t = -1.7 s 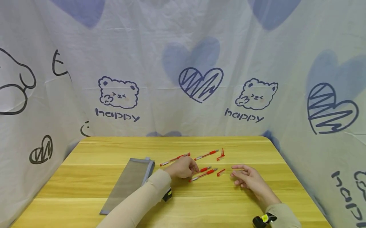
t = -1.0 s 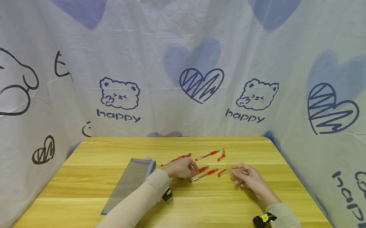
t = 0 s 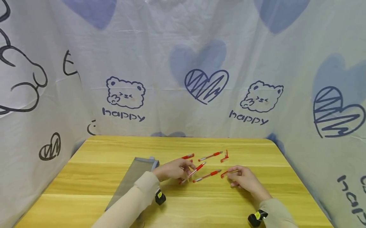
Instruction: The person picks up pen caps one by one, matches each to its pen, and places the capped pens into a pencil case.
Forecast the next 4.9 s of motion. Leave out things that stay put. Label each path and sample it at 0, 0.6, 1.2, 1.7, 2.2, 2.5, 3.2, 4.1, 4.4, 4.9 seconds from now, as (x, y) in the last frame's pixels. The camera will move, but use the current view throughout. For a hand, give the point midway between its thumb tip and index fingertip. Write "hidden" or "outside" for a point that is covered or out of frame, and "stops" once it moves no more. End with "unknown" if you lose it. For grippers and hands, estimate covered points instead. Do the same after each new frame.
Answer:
red gel pen: (193, 174) (188, 173) (190, 174) (190, 175) (190, 175) (189, 175) (187, 177) stops
left hand: (190, 171) (187, 171) (187, 171) (188, 172) (187, 172) (187, 173) (187, 175) (185, 176) stops
right hand: (223, 170) (220, 170) (223, 172) (224, 174) (229, 173) stops

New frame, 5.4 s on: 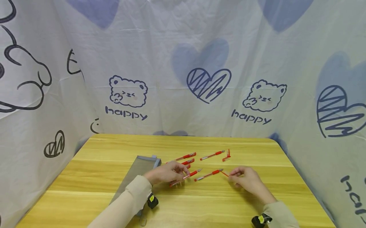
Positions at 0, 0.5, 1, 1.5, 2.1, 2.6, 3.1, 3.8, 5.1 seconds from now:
red gel pen: (186, 177) (186, 178) (188, 179) (189, 180) (190, 183) (190, 185) (193, 186) (196, 183) (198, 181)
red pen cap: (226, 175) (223, 176) (219, 176) (215, 178) (212, 181) (210, 183) (209, 184) (210, 176) (209, 170)
left hand: (185, 175) (186, 175) (187, 175) (189, 177) (189, 180) (189, 181) (190, 182) (195, 182) (198, 179)
right hand: (226, 174) (222, 174) (218, 175) (215, 176) (213, 180) (211, 181) (209, 179) (209, 170) (208, 165)

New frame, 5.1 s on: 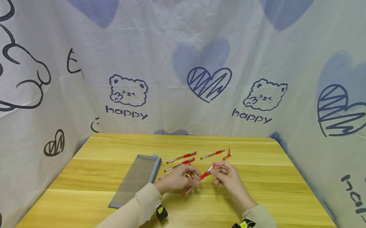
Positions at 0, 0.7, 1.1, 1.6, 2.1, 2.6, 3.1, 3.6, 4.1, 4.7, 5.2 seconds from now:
red gel pen: (199, 181) (198, 180) (198, 180) (198, 180) (193, 182) (190, 182) (186, 181) (182, 177) (178, 177) (174, 174) (173, 178)
red pen cap: (210, 170) (209, 170) (209, 170) (209, 169) (205, 174) (203, 174) (197, 173) (192, 171) (189, 172) (185, 170) (185, 172)
left hand: (198, 178) (197, 177) (197, 178) (197, 177) (193, 179) (190, 179) (186, 178) (182, 175) (179, 174) (175, 169) (174, 169)
right hand: (209, 164) (207, 165) (207, 165) (207, 166) (205, 168) (205, 169) (209, 170) (211, 170) (213, 170) stops

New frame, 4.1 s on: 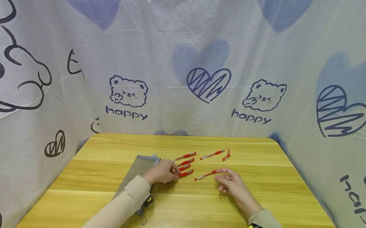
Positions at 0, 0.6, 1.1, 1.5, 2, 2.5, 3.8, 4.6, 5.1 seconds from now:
left hand: (179, 174) (174, 170) (174, 170) (176, 169) (181, 168) (186, 170) (197, 172) (203, 172) (204, 174)
right hand: (213, 170) (215, 169) (215, 169) (216, 169) (220, 168) (223, 165) (231, 155) (230, 149) (227, 148)

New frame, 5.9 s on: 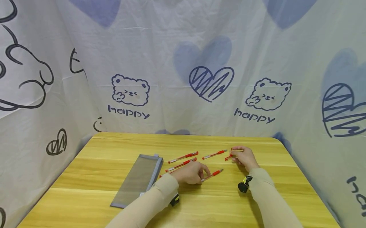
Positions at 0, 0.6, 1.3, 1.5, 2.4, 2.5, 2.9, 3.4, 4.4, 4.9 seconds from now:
red gel pen: (209, 177) (208, 178) (206, 179) (204, 180) (201, 182) (201, 182) (199, 183) (197, 182) (194, 180) (194, 179)
red pen cap: (232, 153) (232, 152) (234, 152) (237, 152) (240, 154) (240, 154) (239, 155) (240, 156) (236, 159) (234, 162)
left hand: (203, 176) (203, 176) (200, 179) (199, 179) (196, 181) (196, 181) (195, 181) (193, 180) (190, 178) (190, 178)
right hand: (227, 149) (227, 150) (229, 151) (232, 152) (236, 155) (236, 155) (236, 157) (237, 158) (233, 160) (230, 163)

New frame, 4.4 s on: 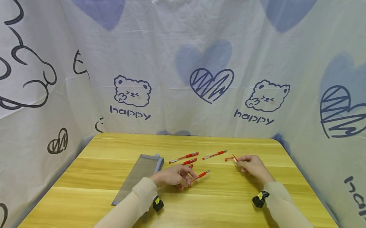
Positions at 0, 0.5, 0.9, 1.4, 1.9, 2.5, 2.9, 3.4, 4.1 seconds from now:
red gel pen: (194, 179) (194, 179) (195, 179) (195, 178) (195, 179) (197, 182) (197, 184) (197, 186) (201, 182)
red pen cap: (236, 159) (233, 162) (231, 165) (227, 168) (221, 172) (217, 175) (216, 178) (216, 182) (213, 173)
left hand: (191, 178) (191, 177) (190, 178) (190, 177) (192, 178) (192, 180) (192, 182) (193, 184) (198, 182)
right hand: (232, 160) (230, 164) (229, 166) (225, 171) (219, 174) (215, 175) (216, 178) (214, 178) (213, 167)

